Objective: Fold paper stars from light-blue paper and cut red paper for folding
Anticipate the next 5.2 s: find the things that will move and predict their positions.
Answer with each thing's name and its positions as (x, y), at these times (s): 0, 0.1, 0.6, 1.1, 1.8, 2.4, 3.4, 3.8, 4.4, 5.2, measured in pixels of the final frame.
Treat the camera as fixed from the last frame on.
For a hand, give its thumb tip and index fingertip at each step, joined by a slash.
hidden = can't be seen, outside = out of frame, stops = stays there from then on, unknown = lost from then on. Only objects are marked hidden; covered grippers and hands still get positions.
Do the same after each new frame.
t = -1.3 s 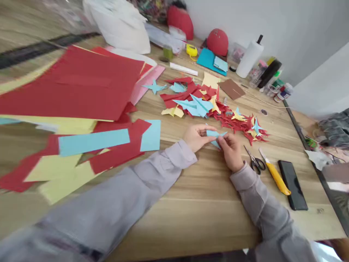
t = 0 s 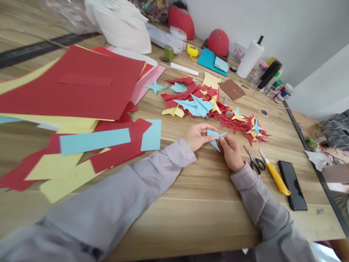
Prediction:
light-blue origami paper star: (216, 138) (217, 138) (217, 137) (216, 138) (215, 139) (218, 137) (224, 141) (225, 140) (220, 140) (229, 140)
left hand: (219, 139)/(217, 131) (220, 138)/(217, 131) (221, 139)/(219, 130) (220, 140)/(217, 132) (221, 141)/(220, 132) (218, 136)/(216, 130) (220, 145)/(221, 141) (220, 148)/(222, 145) (221, 137)/(218, 134) (225, 139)/(222, 138)
right hand: (220, 136)/(219, 144) (221, 136)/(219, 144) (220, 137)/(220, 143) (219, 137)/(218, 144) (226, 134)/(219, 143) (219, 136)/(219, 141) (222, 137)/(225, 137) (223, 136)/(225, 138) (220, 138)/(223, 137) (226, 137)/(227, 134)

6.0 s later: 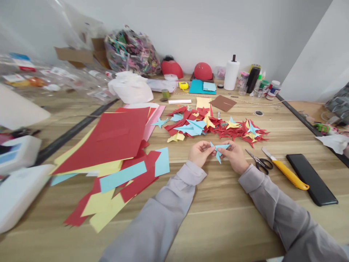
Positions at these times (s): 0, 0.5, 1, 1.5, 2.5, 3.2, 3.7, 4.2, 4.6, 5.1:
left hand: (218, 147)/(212, 147) (217, 146)/(212, 146) (217, 146)/(212, 147) (219, 148)/(212, 147) (220, 150)/(214, 146) (219, 149)/(217, 145) (218, 148)/(214, 142) (215, 145)/(213, 146) (213, 141)/(213, 144) (219, 152)/(218, 147)

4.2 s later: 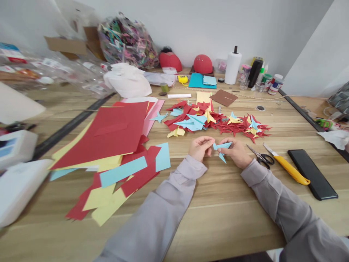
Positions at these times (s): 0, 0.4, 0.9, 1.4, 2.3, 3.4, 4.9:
light-blue origami paper star: (221, 148) (224, 145) (222, 147) (223, 149) (218, 139) stops
left hand: (217, 140)/(214, 141) (214, 136)/(214, 139) (220, 148)/(219, 142) (221, 146)/(220, 141) (219, 143)/(214, 138) (220, 144)/(217, 141) (221, 146)/(221, 139)
right hand: (217, 151)/(220, 146) (220, 147)/(223, 143) (219, 151)/(221, 146) (219, 151)/(221, 146) (218, 144)/(221, 147) (221, 141)/(222, 147) (222, 139)/(223, 149)

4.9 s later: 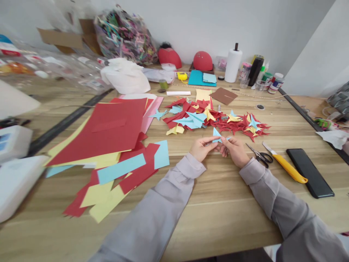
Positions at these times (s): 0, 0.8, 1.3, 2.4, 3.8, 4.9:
left hand: (220, 144)/(221, 137) (217, 144)/(212, 134) (217, 142)/(215, 136) (218, 140)/(217, 137) (217, 141)/(217, 137) (218, 142)/(211, 141)
right hand: (221, 137)/(222, 147) (217, 146)/(215, 148) (218, 142)/(219, 142) (219, 143)/(221, 138) (220, 143)/(215, 139) (218, 142)/(222, 139)

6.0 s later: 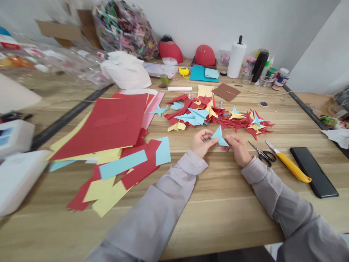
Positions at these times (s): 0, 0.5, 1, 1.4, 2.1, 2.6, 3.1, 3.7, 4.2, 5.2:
left hand: (221, 140)/(213, 136) (222, 141)/(215, 136) (221, 141)/(214, 136) (220, 138)/(213, 136) (222, 140)/(216, 133) (217, 132)/(214, 128) (221, 139)/(219, 136) (222, 140)/(219, 136) (221, 140)/(219, 138) (219, 140)/(216, 136)
right hand: (225, 135)/(222, 144) (222, 138)/(223, 143) (223, 137)/(222, 144) (218, 141)/(219, 145) (215, 146)/(217, 149) (217, 143)/(218, 145) (218, 141)/(221, 142) (221, 140)/(223, 136) (221, 142)/(222, 139) (222, 137)/(221, 143)

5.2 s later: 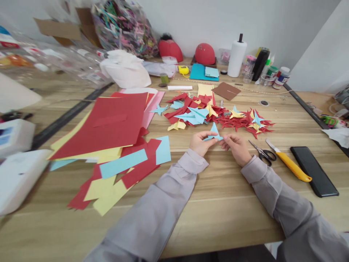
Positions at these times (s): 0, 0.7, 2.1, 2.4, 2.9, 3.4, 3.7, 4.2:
light-blue origami paper star: (214, 134) (216, 134) (221, 132) (225, 133) (226, 134) (224, 136) stops

